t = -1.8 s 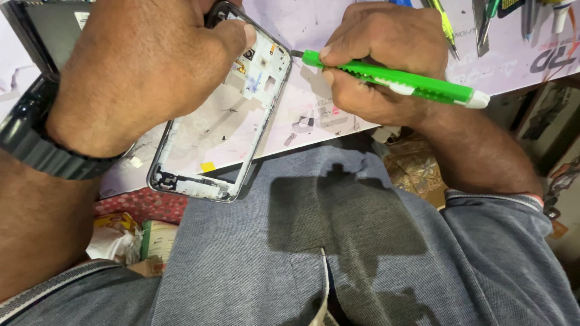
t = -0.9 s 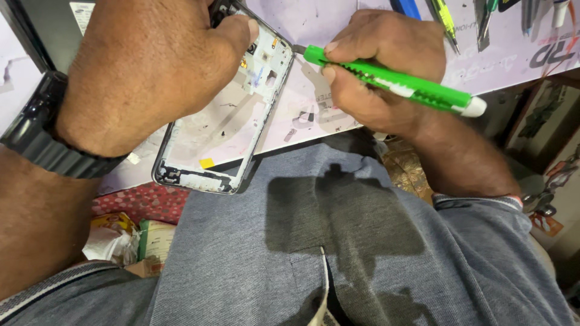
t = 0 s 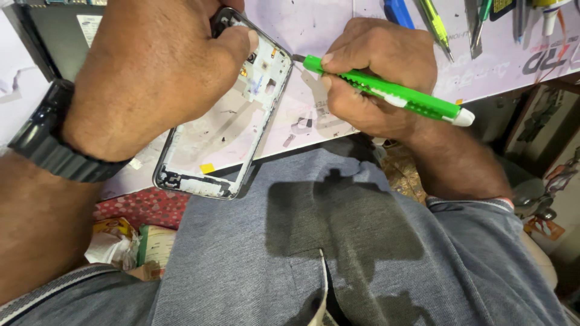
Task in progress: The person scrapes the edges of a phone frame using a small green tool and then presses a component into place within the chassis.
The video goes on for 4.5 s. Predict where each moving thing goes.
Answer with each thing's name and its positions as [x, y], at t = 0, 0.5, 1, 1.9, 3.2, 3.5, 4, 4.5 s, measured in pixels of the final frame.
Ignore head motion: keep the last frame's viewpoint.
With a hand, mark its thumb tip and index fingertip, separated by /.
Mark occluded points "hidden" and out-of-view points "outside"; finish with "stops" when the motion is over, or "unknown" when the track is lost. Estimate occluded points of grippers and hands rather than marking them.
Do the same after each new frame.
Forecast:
silver and white phone frame: [224, 113] [224, 112] [223, 113] [221, 112] hidden [220, 113] [217, 110] [238, 93]
green utility knife: [385, 89] [382, 79] [387, 86] [390, 88] [326, 100] [326, 75] [370, 75] [411, 56]
left hand: [246, 38]/[231, 16] [243, 36]/[221, 23] [249, 33]/[223, 18] [246, 32]/[226, 19] unknown
right hand: [329, 69]/[335, 58] [323, 64]/[328, 49] [324, 75]/[332, 60] [327, 76]/[336, 63] [304, 87]/[293, 79] [315, 70]/[319, 67] [311, 71]/[326, 53] [337, 63]/[356, 41]

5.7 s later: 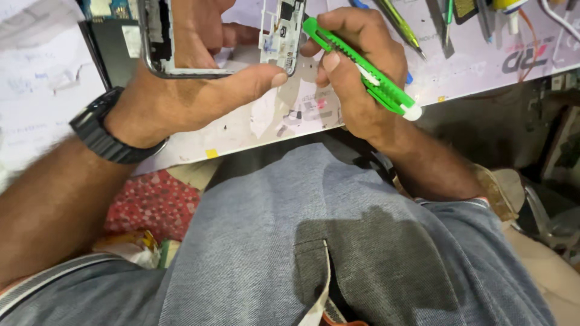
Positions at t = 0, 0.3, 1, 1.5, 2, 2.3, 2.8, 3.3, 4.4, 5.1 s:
silver and white phone frame: [222, 32] [192, 47] [185, 67] [162, 95] [126, 18] [150, 25] [151, 31] [156, 36] [153, 41] [154, 42]
green utility knife: [359, 66] [354, 63] [336, 53] [457, 0] outside outside [290, 27] [286, 23] [299, 31] [299, 36]
left hand: [272, 83]/outside [257, 100]/outside [250, 91]/[171, 17] [223, 109]/[143, 38] [189, 71]/outside [215, 85]/outside [224, 74]/outside [224, 70]/outside [223, 74]/outside [223, 77]/outside
right hand: [332, 54]/[329, 27] [326, 48]/[325, 26] [309, 43]/[313, 18] outside outside outside [263, 27]/[264, 3] [258, 23]/[261, 0] [267, 34]/[269, 13] [266, 37]/[268, 19]

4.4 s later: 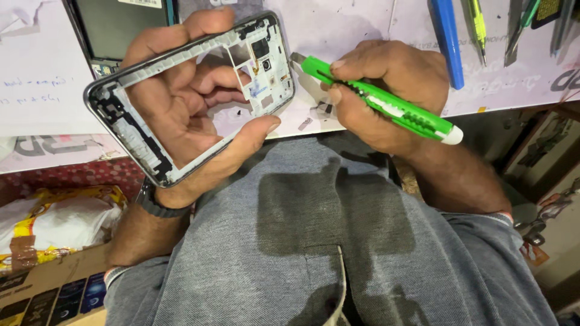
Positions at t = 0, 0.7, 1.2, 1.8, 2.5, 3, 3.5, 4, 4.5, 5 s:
silver and white phone frame: [193, 95] [195, 96] [190, 96] [191, 95] [191, 91] [196, 92] [197, 93] [198, 91] [197, 88] [206, 131]
green utility knife: [379, 98] [377, 102] [378, 105] [378, 110] [387, 108] [377, 102] [378, 96] [383, 86] [395, 81] [430, 70]
left hand: [270, 124]/[180, 39] [270, 126]/[182, 42] [265, 124]/[172, 42] [267, 124]/[174, 45] [266, 123]/[175, 42] [268, 123]/[180, 39] [270, 122]/[185, 41] [273, 119]/[186, 41] [271, 119]/[186, 39] [275, 174]/[192, 80]
right hand: [335, 88]/[345, 68] [332, 90]/[342, 74] [330, 90]/[339, 75] [331, 92]/[341, 78] [334, 94]/[344, 80] [332, 89]/[344, 73] [332, 83]/[341, 63] [337, 78]/[347, 61] [348, 72]/[362, 55] [393, 51]/[415, 38]

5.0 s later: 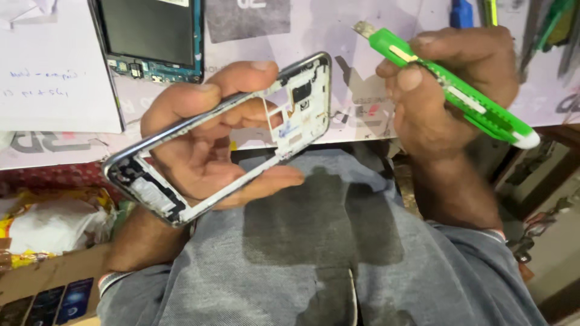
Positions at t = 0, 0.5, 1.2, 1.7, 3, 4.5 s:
silver and white phone frame: [222, 136] [225, 107] [223, 106] [221, 104] [222, 104] [229, 109]
green utility knife: [449, 85] [406, 114] [395, 97] [391, 102] [400, 107] [375, 110]
left hand: [286, 182]/[216, 85] [291, 140]/[226, 51] [288, 139]/[220, 52] [289, 139]/[219, 49] [290, 139]/[223, 51] [297, 154]/[229, 51]
right hand: [413, 64]/[435, 52] [365, 98]/[378, 78] [351, 81]/[368, 62] [348, 84]/[365, 70] [353, 88]/[368, 76] [336, 84]/[359, 71]

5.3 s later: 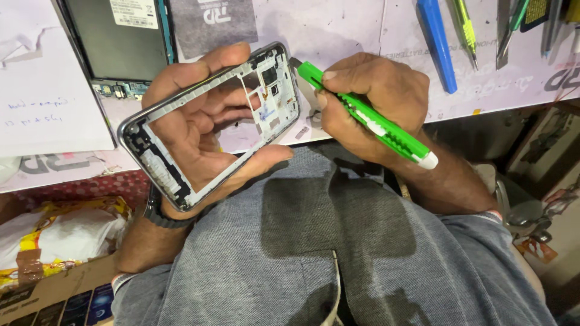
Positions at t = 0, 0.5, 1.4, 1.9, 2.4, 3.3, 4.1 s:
silver and white phone frame: [212, 123] [213, 122] [213, 123] [211, 121] [207, 119] [207, 125] [197, 106]
green utility knife: [364, 112] [365, 113] [380, 110] [381, 112] [389, 113] [370, 110] [369, 124]
left hand: [283, 162]/[208, 72] [284, 159]/[212, 69] [283, 159]/[210, 69] [282, 159]/[206, 70] [282, 156]/[202, 71] [270, 148]/[196, 69] [236, 125]/[198, 36]
right hand: [321, 87]/[335, 77] [324, 89]/[334, 81] [331, 91]/[342, 80] [330, 93]/[341, 84] [330, 97]/[338, 94] [326, 93]/[342, 85] [332, 113]/[334, 98]

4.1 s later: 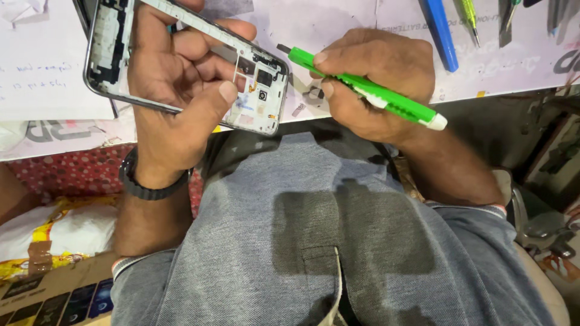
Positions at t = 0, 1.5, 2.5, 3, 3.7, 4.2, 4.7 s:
silver and white phone frame: [188, 63] [220, 59] [243, 59] [223, 66] [220, 64] [220, 63] [276, 73]
green utility knife: [363, 86] [368, 55] [343, 57] [356, 50] [361, 23] [359, 36] [348, 59]
left hand: [226, 85]/outside [226, 90]/outside [238, 81]/[156, 8] [226, 72]/[143, 8] [205, 53]/[152, 1] [197, 55]/outside [214, 52]/outside
right hand: [325, 76]/[326, 55] [328, 51]/[339, 25] [312, 52]/[319, 26] [327, 43]/[325, 27] [336, 27]/[333, 9] [327, 37]/[332, 25] [316, 61]/[319, 44]

